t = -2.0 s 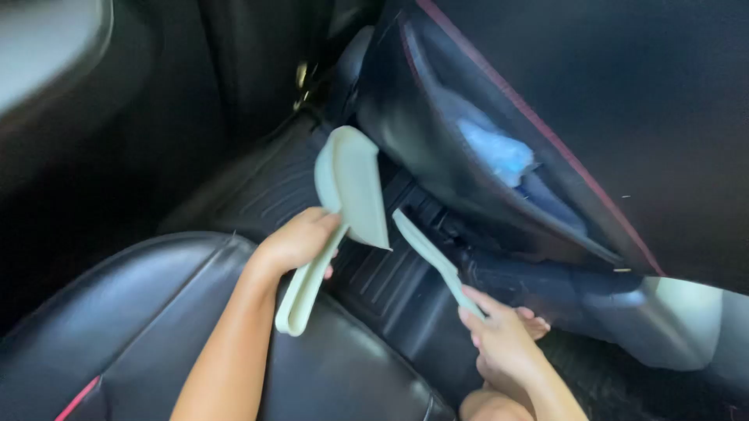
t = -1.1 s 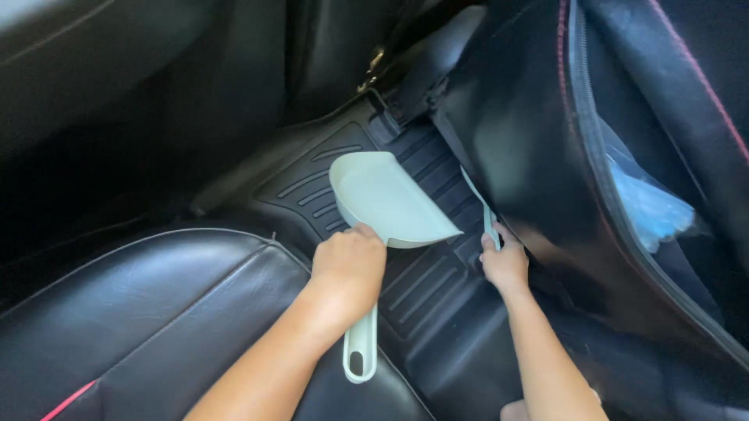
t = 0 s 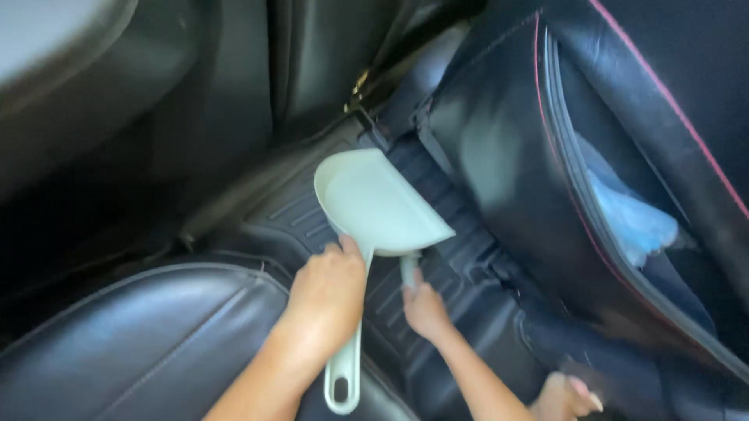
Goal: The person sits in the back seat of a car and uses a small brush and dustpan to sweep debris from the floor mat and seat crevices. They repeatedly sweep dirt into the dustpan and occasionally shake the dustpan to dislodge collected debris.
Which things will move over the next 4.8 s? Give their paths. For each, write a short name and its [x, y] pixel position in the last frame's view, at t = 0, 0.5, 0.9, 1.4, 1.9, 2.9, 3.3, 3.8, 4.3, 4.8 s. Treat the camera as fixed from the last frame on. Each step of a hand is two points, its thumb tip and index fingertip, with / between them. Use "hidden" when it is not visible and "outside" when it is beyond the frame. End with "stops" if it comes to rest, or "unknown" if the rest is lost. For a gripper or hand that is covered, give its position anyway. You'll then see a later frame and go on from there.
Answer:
pale green dustpan: [370, 215] [364, 213] [367, 214] [390, 197] [321, 359] outside outside outside outside outside
pale green hand brush with brown bristles: [410, 264] [444, 269] [438, 265] [438, 302] [479, 322] hidden hidden hidden outside outside
left hand: [343, 285]/[341, 236] [333, 278]/[341, 256] [330, 258]/[333, 256] [347, 238]/[343, 238] outside outside outside outside outside outside
right hand: [406, 286]/[412, 269] [451, 327]/[463, 294] [473, 316]/[457, 291] [488, 369]/[469, 334] outside/[512, 384] unknown

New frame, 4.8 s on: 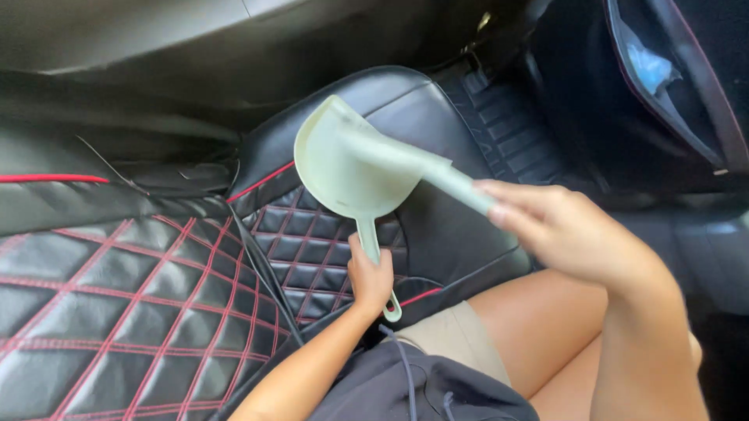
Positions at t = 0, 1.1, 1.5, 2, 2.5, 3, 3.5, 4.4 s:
pale green dustpan: [349, 175] [337, 184] [340, 157] [414, 154] [580, 221] outside outside outside
pale green hand brush with brown bristles: [404, 158] [375, 173] [396, 125] [448, 127] [621, 197] outside outside outside
left hand: [382, 251]/[367, 236] [378, 256]/[370, 244] [369, 230]/[378, 226] [410, 229]/[437, 211] [572, 311]/[566, 285] outside/[711, 415] outside outside
right hand: [496, 212]/[474, 188] [449, 262]/[435, 227] [423, 233]/[422, 197] [446, 253]/[456, 212] [572, 345]/[597, 312] outside outside outside

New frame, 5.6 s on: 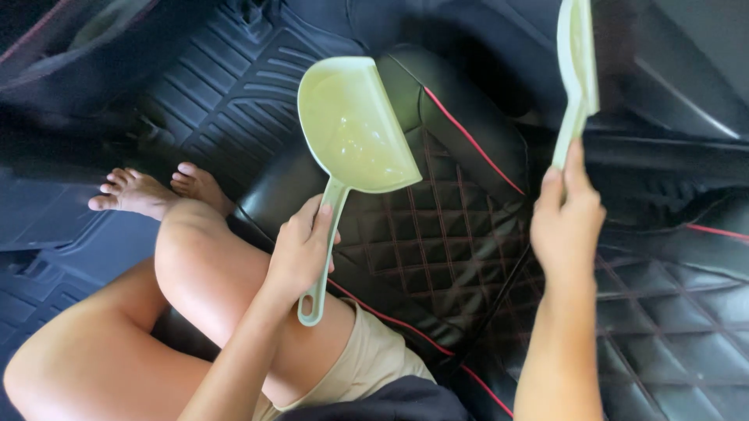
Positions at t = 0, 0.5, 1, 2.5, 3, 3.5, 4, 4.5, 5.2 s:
pale green dustpan: [353, 136] [316, 124] [337, 135] [335, 120] [319, 127] [327, 140] [321, 137] [325, 138] [351, 146]
pale green hand brush with brown bristles: [579, 76] [540, 79] [558, 58] [509, 38] [463, 144] [392, 134] [379, 146] [457, 153] [429, 149]
left hand: [326, 209]/[336, 201] [307, 200]/[316, 187] [316, 207]/[332, 203] [311, 203]/[333, 191] [304, 204]/[304, 182] [308, 208]/[316, 185] [315, 201]/[318, 203] [314, 203]/[316, 192] [314, 211]/[334, 183]
right hand: [560, 170]/[576, 139] [515, 191]/[534, 161] [547, 165]/[554, 128] [515, 154]/[506, 130] [507, 225]/[498, 203] [463, 218]/[448, 189] [455, 232]/[440, 194] [486, 227]/[480, 207] [489, 231]/[469, 208]

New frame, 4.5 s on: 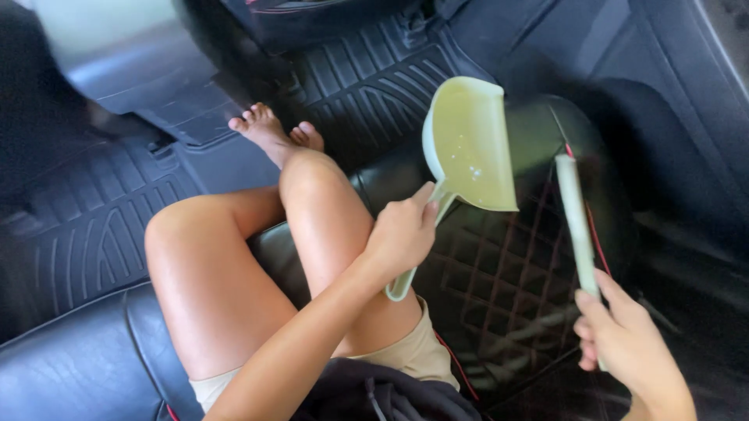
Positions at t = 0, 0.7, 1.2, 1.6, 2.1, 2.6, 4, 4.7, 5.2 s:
pale green dustpan: [468, 154] [490, 170] [491, 176] [493, 177] [490, 173] [537, 216] [502, 180] stops
pale green hand brush with brown bristles: [576, 216] [556, 202] [735, 212] outside [614, 213] outside [678, 216] [592, 223] [595, 212]
left hand: [433, 204]/[434, 196] [437, 211]/[456, 195] [437, 214]/[455, 200] [438, 215]/[455, 204] [434, 209]/[451, 197] [480, 231]/[498, 224] [451, 228]/[454, 207] stops
right hand: [579, 294]/[575, 274] [588, 299]/[570, 270] [711, 318]/[709, 282] [729, 328]/[729, 292] [628, 299]/[624, 277] outside [692, 301]/[685, 276] [585, 294]/[571, 277] [593, 282]/[582, 262]

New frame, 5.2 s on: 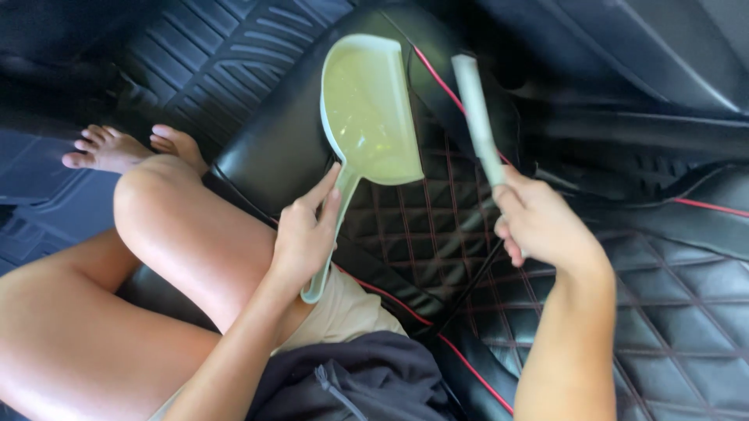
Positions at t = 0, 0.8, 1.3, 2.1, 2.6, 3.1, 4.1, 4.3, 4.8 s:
pale green dustpan: [367, 119] [362, 119] [330, 81] [330, 86] [341, 97] [364, 111] [357, 99] stops
pale green hand brush with brown bristles: [477, 117] [488, 81] [456, 66] [330, 139] [373, 126] [365, 129] [472, 82] [378, 110] [426, 108]
left hand: [334, 192]/[338, 166] [336, 191]/[339, 166] [322, 161]/[318, 136] [321, 165]/[313, 139] [326, 179]/[319, 149] [336, 191]/[335, 159] [334, 178]/[329, 149] [332, 180]/[329, 150] [334, 180]/[333, 156]
right hand: [496, 189]/[485, 171] [536, 161]/[506, 154] [492, 160]/[477, 131] [442, 215]/[408, 184] [480, 203]/[447, 168] [466, 214]/[435, 176] [494, 163]/[480, 158] [456, 202]/[436, 159] [468, 196]/[449, 168]

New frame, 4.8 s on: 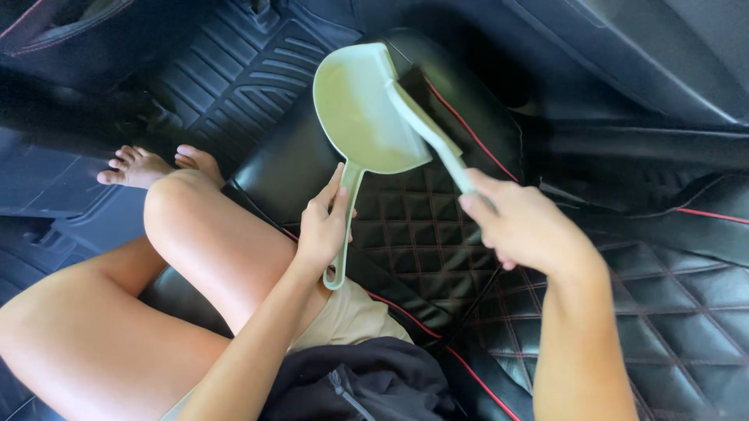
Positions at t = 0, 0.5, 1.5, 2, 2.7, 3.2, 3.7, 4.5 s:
pale green dustpan: [363, 119] [371, 126] [373, 132] [369, 133] [365, 118] [358, 118] [361, 124] [354, 119]
pale green hand brush with brown bristles: [426, 122] [468, 88] [369, 118] [377, 129] [383, 163] [361, 142] [433, 95] [349, 147]
right hand: [467, 201]/[450, 177] [531, 177]/[507, 140] [444, 196]/[424, 171] [446, 207]/[433, 172] [502, 230]/[469, 202] [455, 215]/[432, 182] [496, 180]/[488, 147] [437, 222]/[417, 188]

